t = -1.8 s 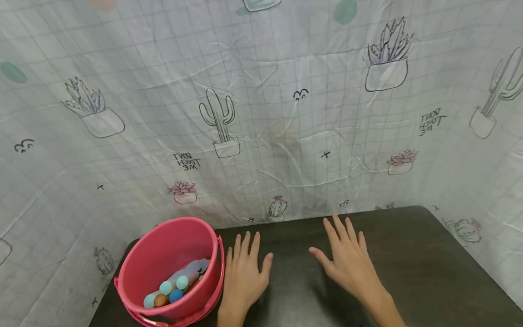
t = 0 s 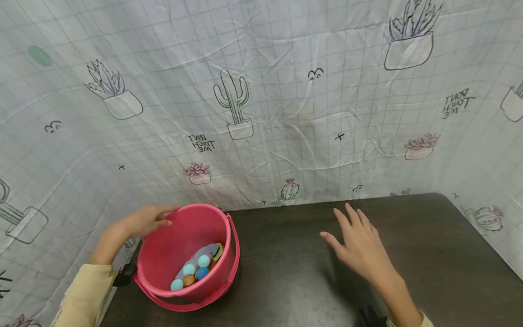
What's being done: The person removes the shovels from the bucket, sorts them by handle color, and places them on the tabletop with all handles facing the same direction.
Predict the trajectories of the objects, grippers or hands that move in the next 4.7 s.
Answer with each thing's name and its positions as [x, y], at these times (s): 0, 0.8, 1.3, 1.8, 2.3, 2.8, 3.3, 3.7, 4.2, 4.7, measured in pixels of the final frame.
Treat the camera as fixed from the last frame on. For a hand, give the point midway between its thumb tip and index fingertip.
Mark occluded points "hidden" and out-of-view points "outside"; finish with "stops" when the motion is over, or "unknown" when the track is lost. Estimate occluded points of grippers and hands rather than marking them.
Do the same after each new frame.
pink plastic bucket: [187, 257] [210, 235] [217, 235] [224, 233] stops
light blue toy shovel: [195, 264] [220, 239] [227, 239] [234, 233] [232, 229] stops
light blue toy shovel: [181, 280] [217, 228] [221, 229] [223, 229] [215, 226] stops
left hand: [189, 216] [183, 230] [188, 234] [201, 243] [186, 230] [192, 225] [190, 225] [191, 224] stops
right hand: [337, 221] [336, 225] [339, 226] [335, 216] [327, 216] [296, 204] [253, 203] [244, 204] [241, 206] [236, 208]

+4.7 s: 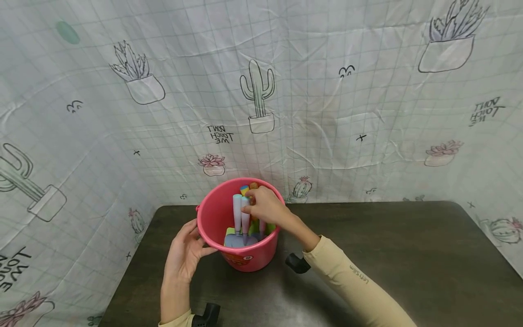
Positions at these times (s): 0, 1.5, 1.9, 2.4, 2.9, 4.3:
right hand: [252, 203] [241, 204] [238, 203] [241, 204] [243, 210] [255, 206]

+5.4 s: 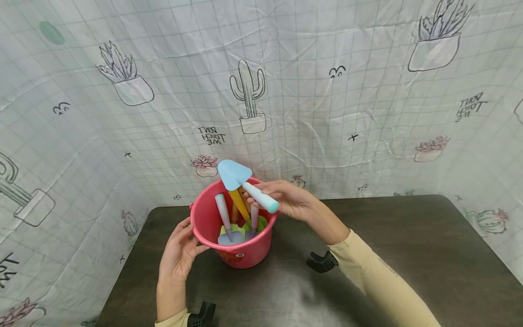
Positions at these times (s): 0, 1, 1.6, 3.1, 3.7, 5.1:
light blue toy shovel: [247, 185] [302, 186] [314, 193] [315, 207] [316, 210] [317, 216]
right hand: [263, 186] [317, 195] [327, 201] [329, 214] [329, 216] [332, 222]

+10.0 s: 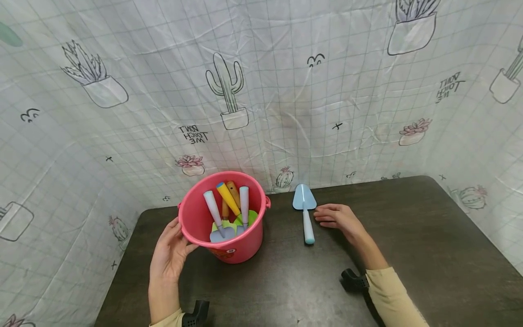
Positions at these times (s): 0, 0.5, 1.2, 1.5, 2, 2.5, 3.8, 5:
light blue toy shovel: [217, 217] [217, 217] [217, 217] [217, 217] [216, 217] [216, 219] [238, 223] [223, 217]
right hand: [326, 209] [317, 199] [265, 185] [243, 187] [215, 193] [210, 196] [245, 225] [233, 212]

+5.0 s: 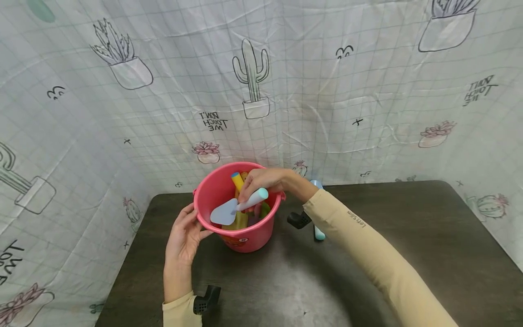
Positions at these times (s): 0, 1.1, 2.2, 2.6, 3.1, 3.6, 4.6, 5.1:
light blue toy shovel: [238, 207] [248, 178] [295, 166] [307, 166] [319, 176] [331, 180] [347, 190] [350, 193]
right hand: [249, 202] [259, 182] [306, 171] [319, 172] [330, 180] [342, 184] [357, 194] [359, 197]

